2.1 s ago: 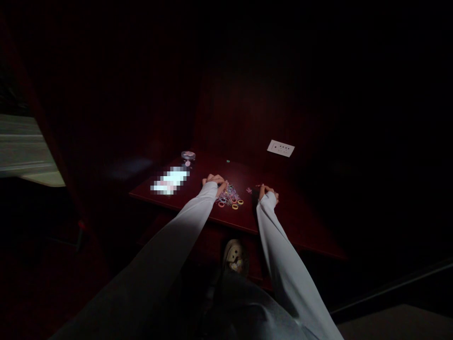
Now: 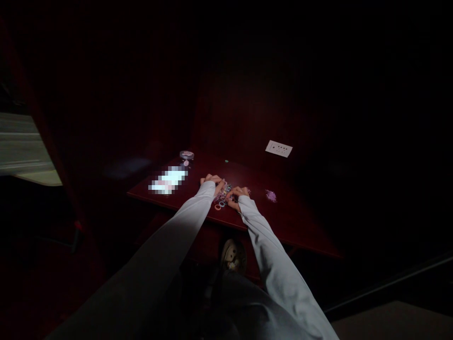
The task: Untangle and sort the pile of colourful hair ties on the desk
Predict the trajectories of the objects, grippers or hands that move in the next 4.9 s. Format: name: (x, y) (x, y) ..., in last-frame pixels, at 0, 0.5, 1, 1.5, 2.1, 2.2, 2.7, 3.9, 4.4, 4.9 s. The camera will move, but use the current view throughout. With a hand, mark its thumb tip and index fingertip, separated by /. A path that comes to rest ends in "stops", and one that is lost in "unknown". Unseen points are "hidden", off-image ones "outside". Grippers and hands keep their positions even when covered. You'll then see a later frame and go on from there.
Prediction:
small pink hair tie: hidden (229, 192) (232, 190) (234, 187) (236, 187) (239, 186) (249, 191) hidden hidden hidden
small pink hair tie: hidden hidden hidden hidden hidden hidden hidden (218, 197) (226, 191) (238, 186)
left hand: (223, 180)/(222, 190) (225, 185)/(223, 192) (230, 192)/(228, 193) (228, 191)/(228, 193) (227, 192)/(227, 194) (227, 193)/(226, 194) (226, 190)/(225, 192) (215, 171)/(220, 184) (220, 176)/(221, 187) (222, 179)/(222, 189)
right hand: (226, 199)/(226, 201) (230, 195)/(228, 195) (233, 191)/(232, 191) (235, 185)/(234, 186) (237, 185)/(236, 191) (241, 184)/(240, 189) (252, 184)/(252, 192) (215, 198)/(218, 199) (224, 188)/(225, 192) (239, 184)/(239, 188)

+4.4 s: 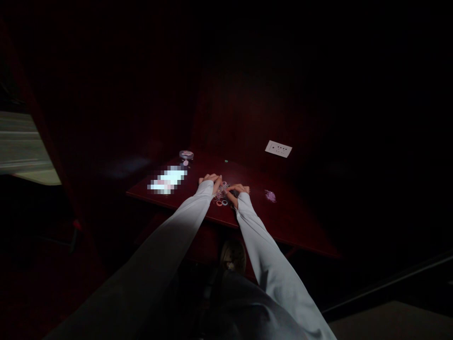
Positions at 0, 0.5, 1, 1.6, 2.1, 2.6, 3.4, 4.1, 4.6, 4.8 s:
small pink hair tie: (225, 191) (237, 186) (253, 190) (254, 191) (254, 191) (250, 190) hidden hidden hidden hidden
right hand: (223, 188)/(224, 192) (238, 184)/(238, 188) (255, 188)/(253, 191) (256, 189)/(254, 195) (257, 189)/(253, 195) (258, 185)/(250, 192) (213, 200)/(215, 199) (214, 196)/(215, 199) (215, 200)/(215, 200) (216, 200)/(215, 201)

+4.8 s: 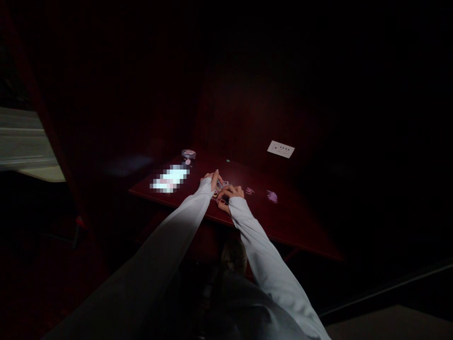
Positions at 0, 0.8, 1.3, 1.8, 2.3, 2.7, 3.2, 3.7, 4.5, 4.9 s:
small pink hair tie: hidden hidden hidden hidden (217, 199) (223, 195) (236, 188) (246, 190) (247, 189) hidden
right hand: (218, 200)/(216, 201) (217, 200)/(216, 199) (217, 201)/(215, 202) (218, 203)/(214, 200) (217, 202)/(215, 202) (223, 196)/(221, 195) (238, 187)/(237, 189) (248, 190)/(248, 191) (250, 190)/(244, 189) (227, 194)/(225, 192)

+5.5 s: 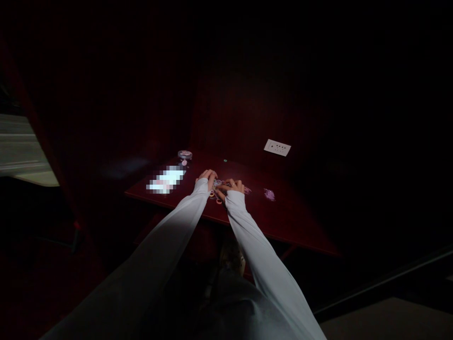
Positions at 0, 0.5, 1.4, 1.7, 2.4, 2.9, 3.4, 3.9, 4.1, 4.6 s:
small pink hair tie: (216, 187) (224, 184) (231, 182) (244, 181) (244, 180) hidden hidden hidden hidden hidden
small pink hair tie: hidden hidden hidden hidden hidden (227, 185) (231, 183) (234, 182) (237, 183) (249, 182)
left hand: (211, 172)/(217, 179) (213, 173)/(217, 181) (228, 187)/(225, 190) (224, 184)/(223, 189) (224, 183)/(224, 187) (225, 189)/(225, 191) (225, 188)/(225, 191) (225, 186)/(225, 190) (225, 185)/(224, 189) (224, 182)/(224, 188)
right hand: (215, 188)/(215, 186) (225, 182)/(224, 184) (233, 179)/(232, 183) (248, 178)/(245, 184) (246, 183)/(243, 181) (226, 183)/(226, 186) (232, 179)/(233, 184) (237, 180)/(237, 185) (239, 179)/(238, 184) (250, 179)/(248, 186)

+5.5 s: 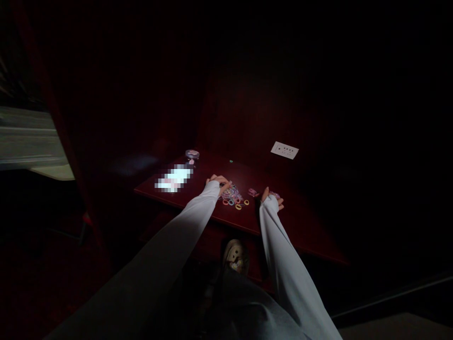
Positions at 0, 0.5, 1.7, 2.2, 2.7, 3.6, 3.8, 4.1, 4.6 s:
left hand: (231, 181)/(229, 188) (229, 182)/(229, 189) (221, 173)/(226, 182) (222, 173)/(226, 183) (222, 173)/(226, 184) (229, 180)/(229, 186) (230, 181)/(229, 188) (232, 193)/(234, 191) (231, 190)/(231, 192)
right hand: (267, 186)/(260, 195) (269, 186)/(258, 192) (228, 191)/(226, 199) (225, 193)/(227, 194) (222, 196)/(224, 195) (235, 184)/(234, 189) stops

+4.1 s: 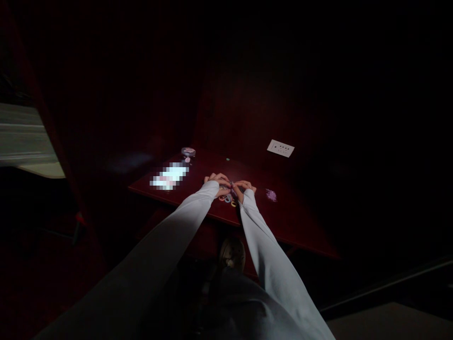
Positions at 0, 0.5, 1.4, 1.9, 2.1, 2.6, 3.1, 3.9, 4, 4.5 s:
small pink hair tie: (232, 184) (232, 185) (253, 185) (250, 185) hidden hidden hidden hidden hidden hidden
left hand: (229, 191)/(230, 189) (228, 188)/(228, 190) (226, 181)/(225, 187) (222, 176)/(225, 184) (220, 174)/(223, 182) (221, 175)/(223, 183) (221, 175)/(223, 183) (222, 174)/(223, 184) (220, 173)/(224, 184) (219, 171)/(224, 184)
right hand: (233, 181)/(233, 187) (230, 182)/(231, 186) (256, 181)/(254, 188) (254, 182)/(250, 185) (230, 189)/(229, 189) (221, 192)/(223, 191) (224, 192)/(223, 192) (220, 195)/(220, 193) stops

